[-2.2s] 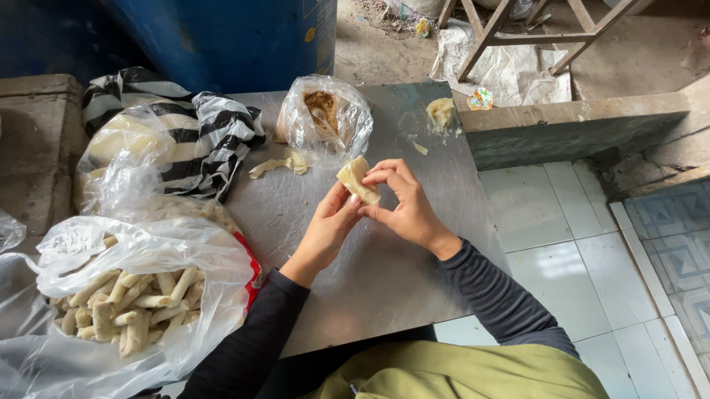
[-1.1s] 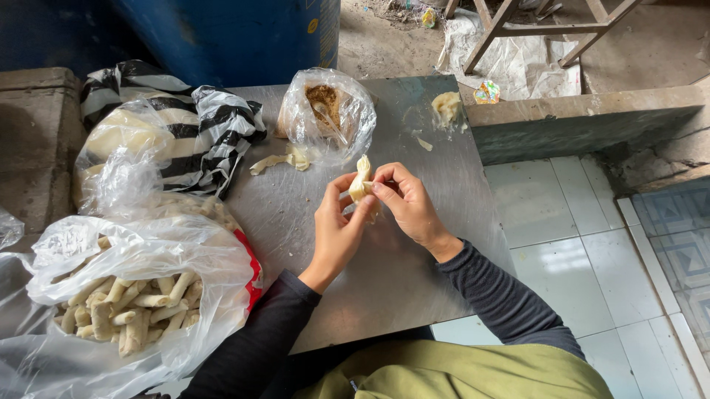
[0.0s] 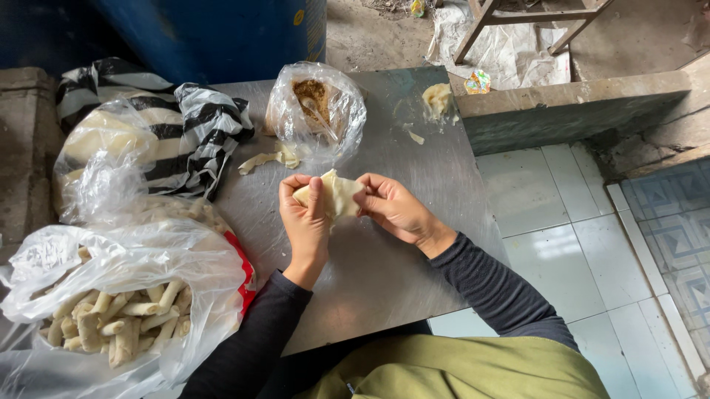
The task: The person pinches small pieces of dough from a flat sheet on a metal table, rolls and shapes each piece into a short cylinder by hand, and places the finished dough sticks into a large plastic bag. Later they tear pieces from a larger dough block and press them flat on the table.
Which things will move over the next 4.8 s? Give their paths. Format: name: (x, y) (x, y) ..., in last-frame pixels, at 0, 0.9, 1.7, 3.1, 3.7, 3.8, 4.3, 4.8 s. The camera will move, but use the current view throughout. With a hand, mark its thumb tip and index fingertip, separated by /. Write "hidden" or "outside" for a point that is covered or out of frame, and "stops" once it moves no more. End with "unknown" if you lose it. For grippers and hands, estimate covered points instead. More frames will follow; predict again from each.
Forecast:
stack of pale dough wrappers: (331, 196) (395, 193) (407, 194) (407, 194) (407, 194) (395, 178) (375, 174) (379, 171)
thin dough wrapper sheet: (352, 196) (410, 144) (404, 142) (406, 147) (409, 147) stops
left hand: (312, 181)/(311, 183) (401, 167)/(397, 146) (408, 159)/(394, 151) (404, 183)/(394, 167) (403, 163)/(386, 150) (390, 148)/(375, 140) (353, 170)/(365, 160) (358, 173)/(362, 165)
right hand: (359, 190)/(352, 188) (403, 119)/(398, 120) (408, 129)/(408, 124) (409, 133)/(403, 128) (414, 129)/(408, 120) (408, 127)/(404, 120) (386, 174)/(389, 161) (369, 194)/(380, 166)

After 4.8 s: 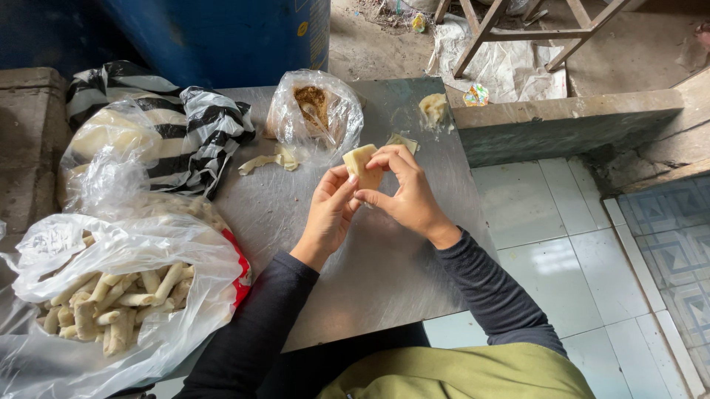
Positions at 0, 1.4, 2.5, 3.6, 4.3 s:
stack of pale dough wrappers: (363, 166) (352, 177) (355, 179) (360, 176) (356, 168)
thin dough wrapper sheet: hidden (390, 154) (398, 155) (404, 152) (404, 152)
left hand: (349, 174)/(354, 166) (340, 178)/(338, 171) (342, 179)/(341, 171) (340, 177)/(349, 167) (347, 178)/(355, 167)
right hand: (358, 194)/(370, 167) (402, 147)/(402, 144) (413, 150)/(413, 143) (365, 188)/(365, 168) (369, 184)/(370, 168)

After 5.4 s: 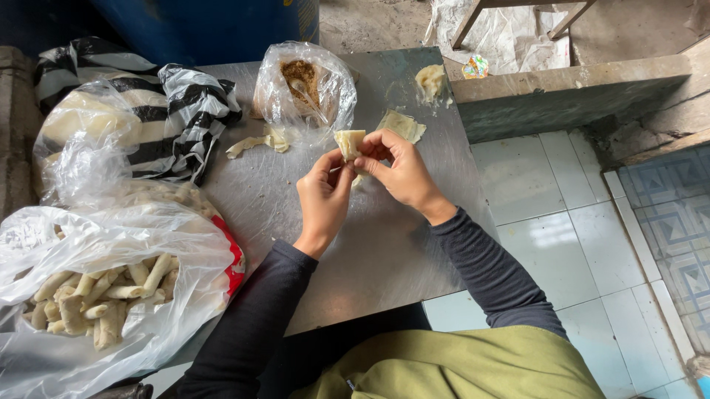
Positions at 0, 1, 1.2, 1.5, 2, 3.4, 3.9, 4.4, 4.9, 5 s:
stack of pale dough wrappers: (351, 146) (354, 150) (350, 151) (355, 151) (336, 139) (353, 151) stops
torn dough wrapper piece: hidden hidden hidden hidden (361, 136) (246, 170) stops
left hand: (350, 163)/(348, 148) (352, 164)/(349, 157) (348, 162)/(345, 157) (352, 164)/(348, 160) (342, 160)/(336, 155) (333, 161)/(344, 142) (360, 172)/(348, 139) (358, 171)/(347, 138) (365, 172)/(348, 139) (365, 172)/(348, 139)
right hand: (361, 159)/(362, 150) (356, 157)/(363, 153) (360, 153)/(365, 148) (363, 147)/(364, 143) (363, 152)/(367, 143) (359, 171)/(357, 154) (369, 160)/(366, 156) (368, 163)/(366, 159) (369, 165)/(368, 164) (368, 165)/(368, 165)

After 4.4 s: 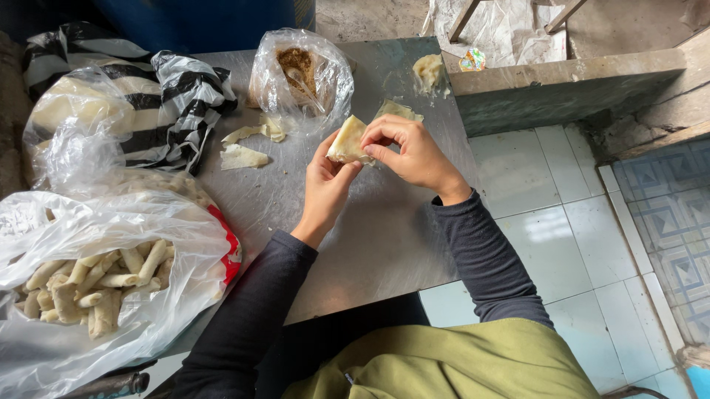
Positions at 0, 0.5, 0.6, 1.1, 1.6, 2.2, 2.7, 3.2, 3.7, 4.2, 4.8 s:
thin dough wrapper sheet: hidden hidden hidden hidden hidden hidden hidden (413, 103) (389, 121) (388, 122) (394, 125)
left hand: (357, 161)/(346, 128) (363, 162)/(346, 129) (364, 161)/(346, 129) (359, 159)/(343, 127) (364, 160)/(345, 128) (353, 159)/(342, 129) (353, 156)/(350, 136) (339, 156)/(342, 137) (336, 154)/(338, 134) (338, 149)/(341, 133) (356, 164)/(347, 133)
right hand: (366, 151)/(365, 148) (368, 153)/(367, 153) (367, 154)/(367, 153) (366, 153)/(366, 150) (364, 153)/(367, 153) (364, 151)/(365, 145) (359, 156)/(356, 147) (415, 98)/(413, 95) (402, 134)/(394, 130) (393, 140)/(390, 131) (363, 161)/(362, 155)

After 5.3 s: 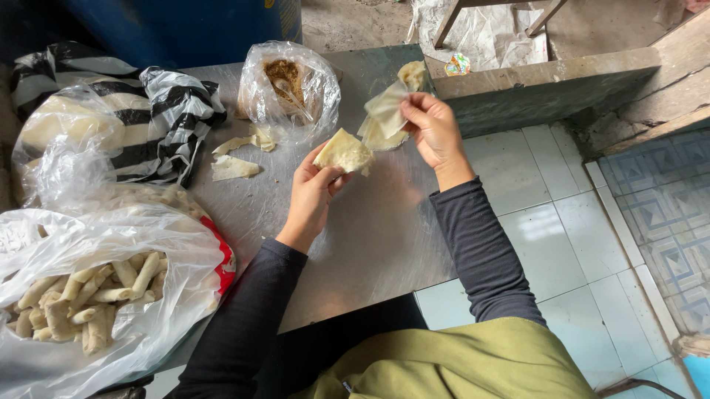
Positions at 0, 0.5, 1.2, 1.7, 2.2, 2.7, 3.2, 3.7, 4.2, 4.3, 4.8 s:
stack of pale dough wrappers: (344, 152) (338, 149) (344, 152) (343, 151) (341, 153) (335, 153) (328, 147) (330, 149) (344, 151) stops
thin dough wrapper sheet: (387, 109) (380, 128) (389, 125) (389, 125) (389, 125) (389, 125) (389, 125) hidden hidden hidden hidden
thin dough wrapper sheet: hidden hidden hidden hidden hidden hidden (413, 104) (381, 132) (385, 127) stops
left hand: (337, 167)/(335, 139) (331, 164)/(326, 136) (350, 175)/(342, 137) (357, 171)/(342, 138) (345, 163)/(337, 138) (338, 160)/(334, 140) (311, 150)/(315, 135) (315, 150)/(317, 134) (324, 153)/(332, 137) (335, 159)/(338, 137) (355, 177)/(344, 139)
right hand: (401, 105)/(399, 100) (392, 143)/(386, 137) (361, 171)/(360, 160) (362, 163)/(360, 162) (355, 153)/(357, 150) (348, 159)/(350, 153) (410, 105)/(407, 103) (394, 152)/(387, 146) (368, 162)/(370, 149) (358, 170)/(358, 156) (358, 171)/(354, 164)

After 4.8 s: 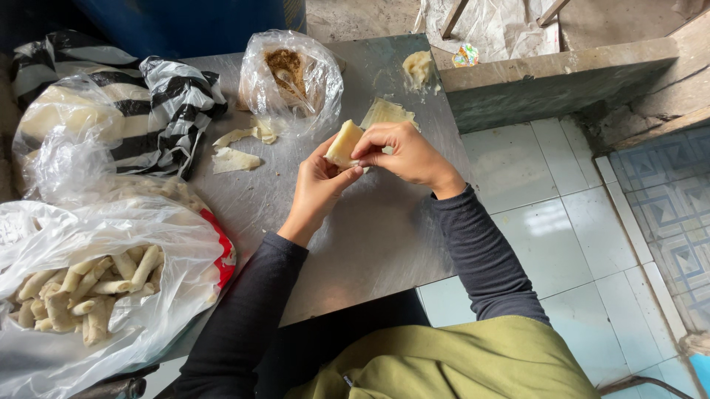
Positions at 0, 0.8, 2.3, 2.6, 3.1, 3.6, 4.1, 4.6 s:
stack of pale dough wrappers: (345, 144) (345, 145) (329, 146) (333, 147) (351, 150) (350, 150) (351, 150) (341, 154)
left hand: (359, 169)/(348, 130) (363, 170)/(348, 130) (314, 144)/(320, 133) (318, 143)/(327, 133) (348, 156)/(355, 137) (356, 169)/(352, 136) (362, 173)/(354, 136) (349, 162)/(347, 145)
right hand: (362, 163)/(358, 155) (363, 161)/(354, 156) (402, 143)/(391, 139) (390, 150)/(386, 140) (363, 167)/(362, 157) (366, 168)/(362, 161) (369, 165)/(365, 164) (358, 169)/(359, 157)

